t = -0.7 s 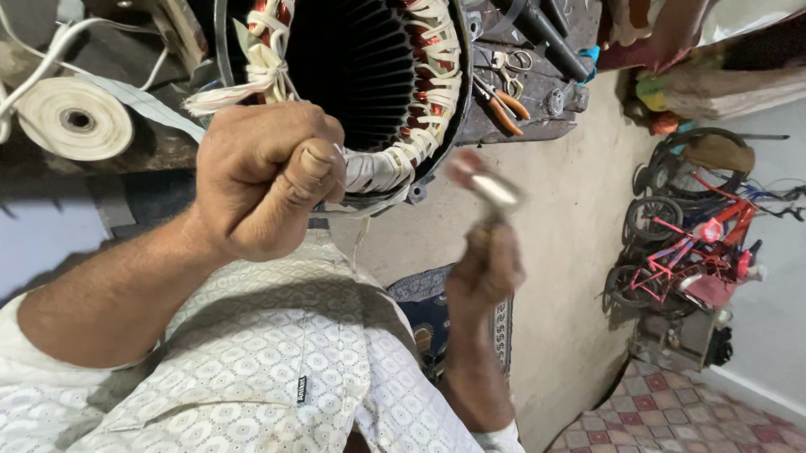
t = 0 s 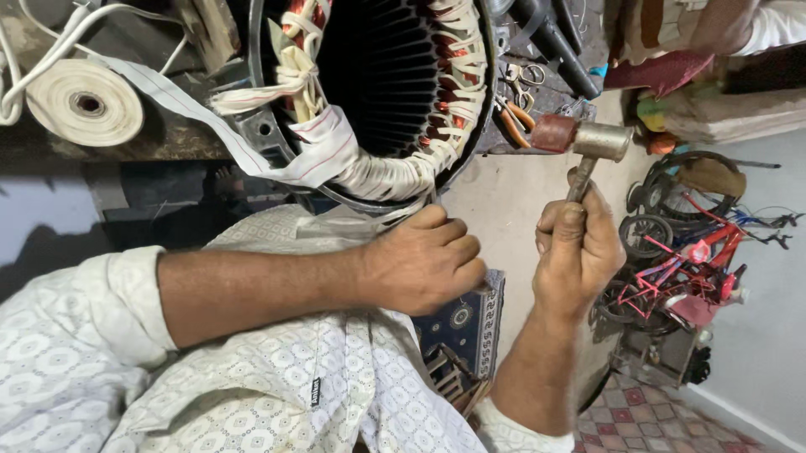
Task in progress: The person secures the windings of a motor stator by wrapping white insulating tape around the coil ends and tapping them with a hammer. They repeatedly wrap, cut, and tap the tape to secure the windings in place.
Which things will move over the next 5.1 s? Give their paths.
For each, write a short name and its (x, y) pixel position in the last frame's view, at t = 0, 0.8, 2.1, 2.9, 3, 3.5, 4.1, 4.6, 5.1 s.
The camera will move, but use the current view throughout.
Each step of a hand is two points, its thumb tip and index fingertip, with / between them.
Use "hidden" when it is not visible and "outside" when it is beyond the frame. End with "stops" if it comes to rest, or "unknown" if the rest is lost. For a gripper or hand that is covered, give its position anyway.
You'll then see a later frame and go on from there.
small hammer with reddish tip: (586, 164) (468, 171) hidden (471, 135) stops
narrow white tape strip: (397, 215) hidden (333, 209) (553, 250) (510, 251) (488, 225) (486, 224) (504, 245) (484, 234)
left hand: (475, 294)/(464, 273) (433, 314)/(427, 298) (454, 268)/(434, 257) (578, 322)/(576, 285) (507, 195)/(487, 170) (371, 112)/(349, 98) (355, 117)/(340, 111) (381, 130)/(334, 110) (376, 101)/(326, 108)
right hand: (564, 214)/(566, 186) (509, 170)/(498, 136) (455, 99)/(460, 82) (437, 140)/(424, 135) (446, 133)/(426, 126) (463, 117)/(439, 121) (456, 115)/(433, 114) (464, 133)/(437, 124) (454, 130)/(428, 124)

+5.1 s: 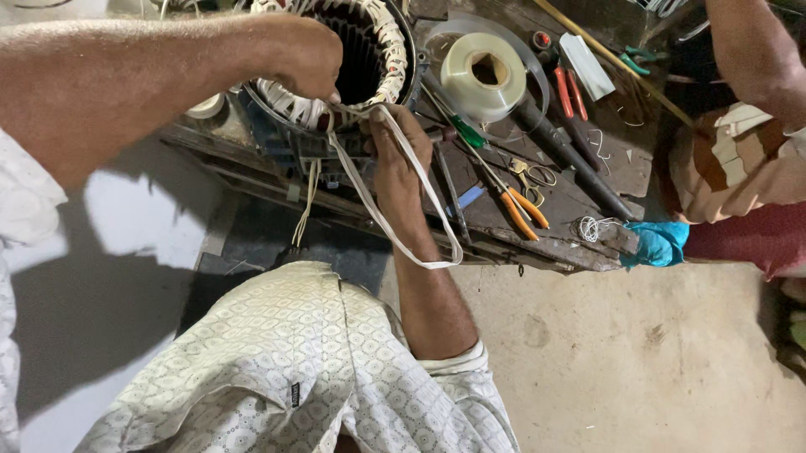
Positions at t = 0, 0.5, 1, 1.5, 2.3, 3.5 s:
narrow white tape strip: (431, 264) (416, 261) (417, 257) (338, 183) (157, 104) (307, 117)
left hand: (342, 106)/(302, 98) (193, 43)/(189, 22) (306, 88)/(298, 89) (234, 133)/(249, 139) (108, 20)/(135, 26) (252, 63)/(283, 121)
right hand: (378, 114)/(368, 118) (378, 109)/(365, 111) (365, 86)/(364, 92) (352, 90)/(347, 91) (327, 101)/(326, 98) (333, 126)/(336, 107)

